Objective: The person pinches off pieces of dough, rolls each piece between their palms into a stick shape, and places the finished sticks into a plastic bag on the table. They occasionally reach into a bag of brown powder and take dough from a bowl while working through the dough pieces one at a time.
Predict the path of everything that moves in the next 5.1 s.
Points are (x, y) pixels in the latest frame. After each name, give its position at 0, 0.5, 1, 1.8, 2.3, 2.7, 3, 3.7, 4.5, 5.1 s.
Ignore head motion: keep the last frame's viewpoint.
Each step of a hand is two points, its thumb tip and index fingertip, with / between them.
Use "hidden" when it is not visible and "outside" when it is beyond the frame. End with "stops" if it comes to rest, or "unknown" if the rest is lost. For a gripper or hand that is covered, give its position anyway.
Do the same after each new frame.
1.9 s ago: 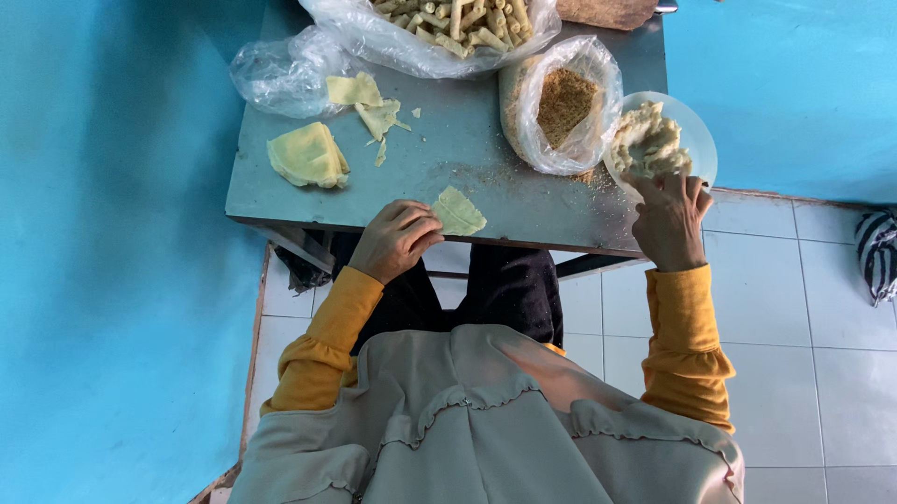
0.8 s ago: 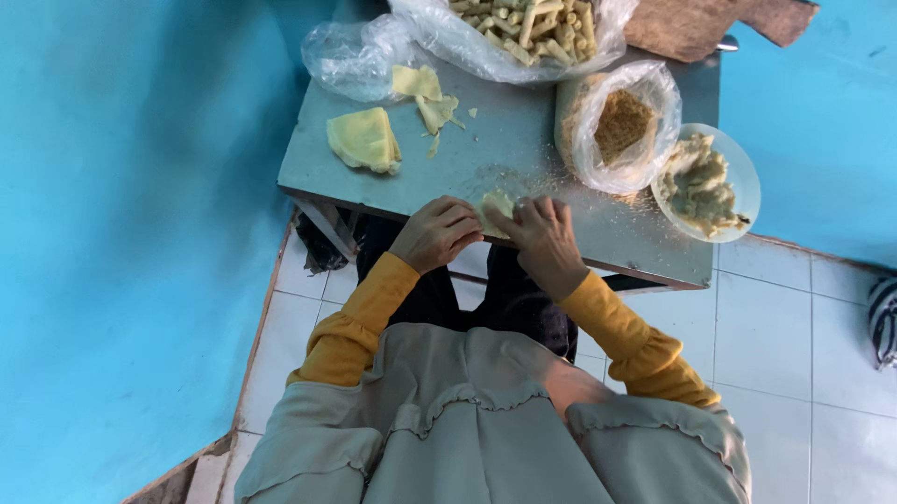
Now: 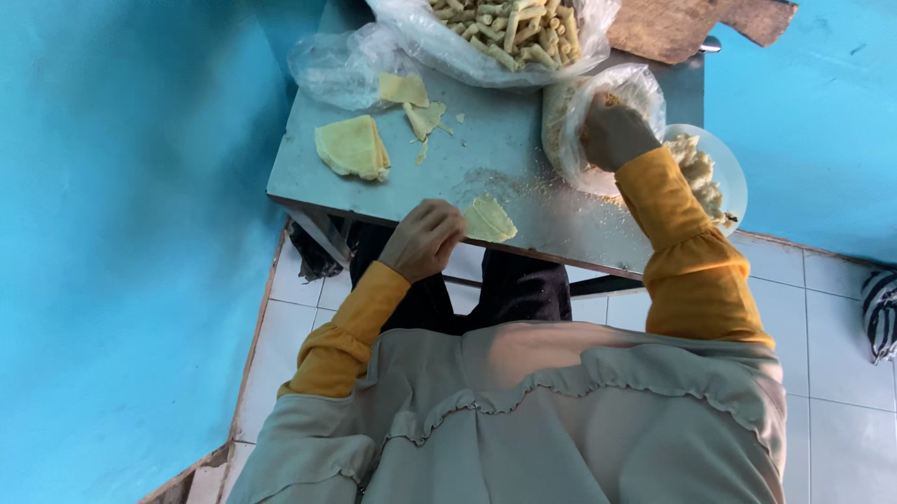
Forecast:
left hand: (466, 229)/(459, 224) (457, 223)/(451, 220) (459, 221)/(453, 218) (471, 238)/(477, 225) (473, 217)/(474, 208) (470, 224)/(479, 211) (481, 209)/(472, 202) (472, 228)/(475, 198) (327, 138)/(320, 105) (330, 137)/(323, 106)
right hand: (576, 125)/(593, 95) (546, 169)/(552, 150) (507, 229)/(501, 210) (506, 225)/(500, 194) (477, 220)/(477, 170) (491, 223)/(494, 185) (492, 211)/(492, 168) (496, 237)/(491, 196) (491, 159)/(480, 114) (368, 147)/(352, 88)

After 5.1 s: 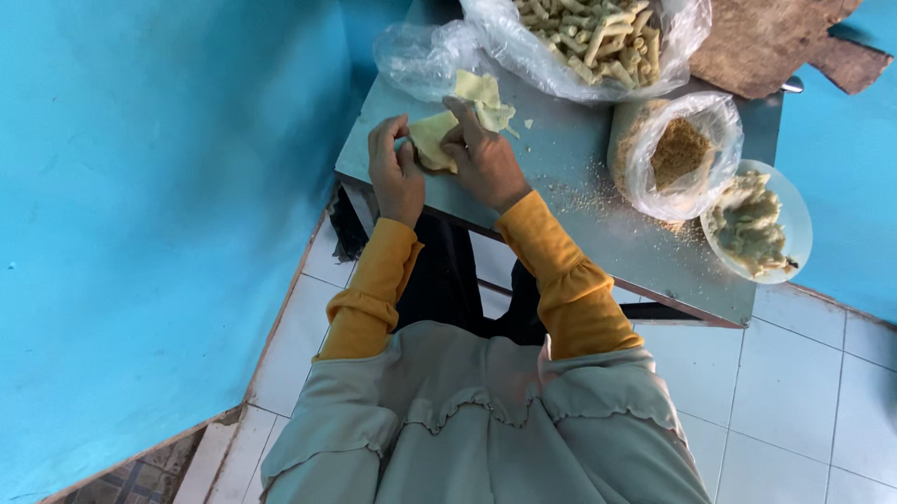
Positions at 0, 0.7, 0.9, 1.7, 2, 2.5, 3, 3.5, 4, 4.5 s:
thin pale yellow dough wrapper: (435, 136) (477, 111) (566, 109) (540, 235) (538, 235) (539, 230) stops
left hand: (406, 132)/(406, 102) (437, 135)/(419, 106) (432, 139)/(417, 112) (519, 257)/(518, 240) (518, 257)/(516, 240) (518, 249)/(517, 237) stops
right hand: (441, 147)/(437, 89) (491, 101)/(489, 83) (575, 123)/(580, 107) (713, 288)/(725, 243) (704, 286)/(709, 243) (611, 243)/(589, 211) (543, 246)/(535, 202) stops

